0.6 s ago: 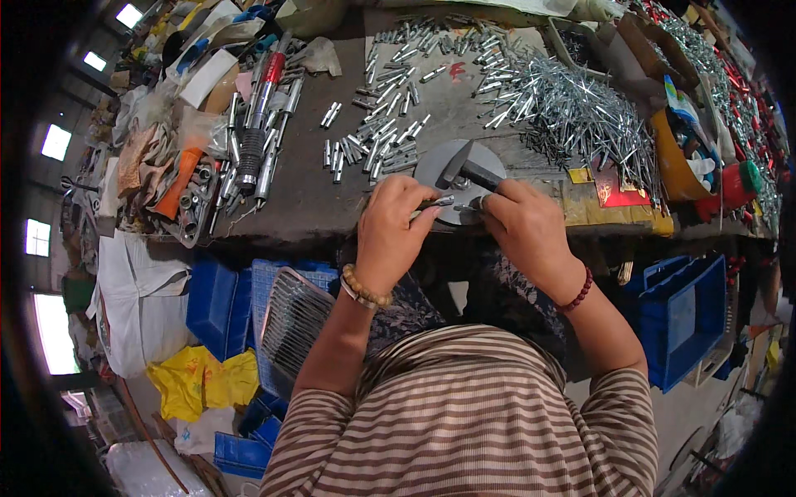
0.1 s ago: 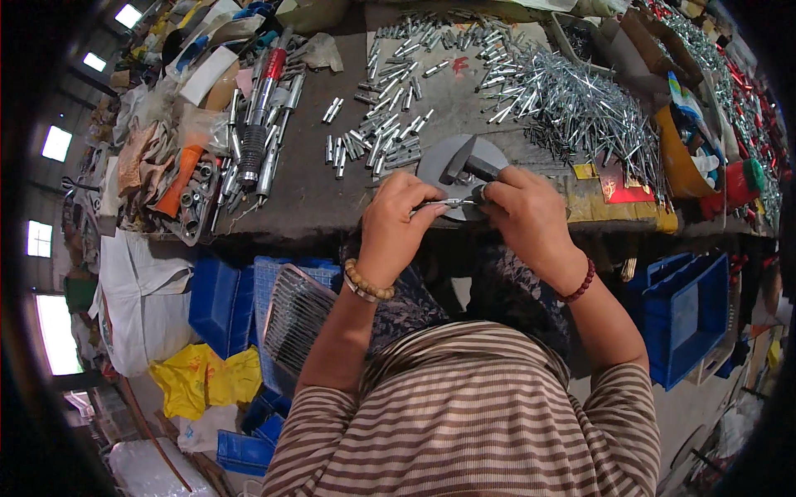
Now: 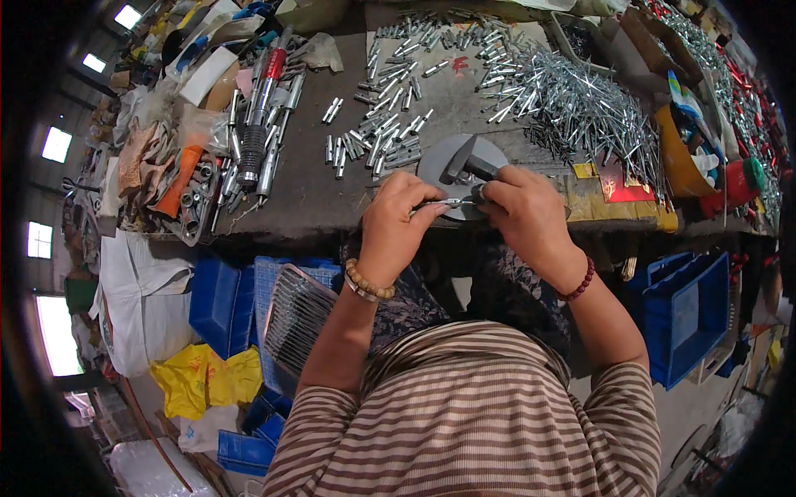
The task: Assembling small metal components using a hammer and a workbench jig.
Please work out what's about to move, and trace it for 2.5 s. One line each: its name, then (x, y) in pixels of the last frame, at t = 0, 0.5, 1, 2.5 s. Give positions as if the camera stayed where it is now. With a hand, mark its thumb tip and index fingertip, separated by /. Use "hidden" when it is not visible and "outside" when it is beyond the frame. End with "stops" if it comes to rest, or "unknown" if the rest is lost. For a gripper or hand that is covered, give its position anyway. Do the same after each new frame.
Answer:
right hand: (488, 207)/(491, 199) (537, 194)/(544, 183) (571, 170)/(579, 163) (458, 199)/(441, 176)

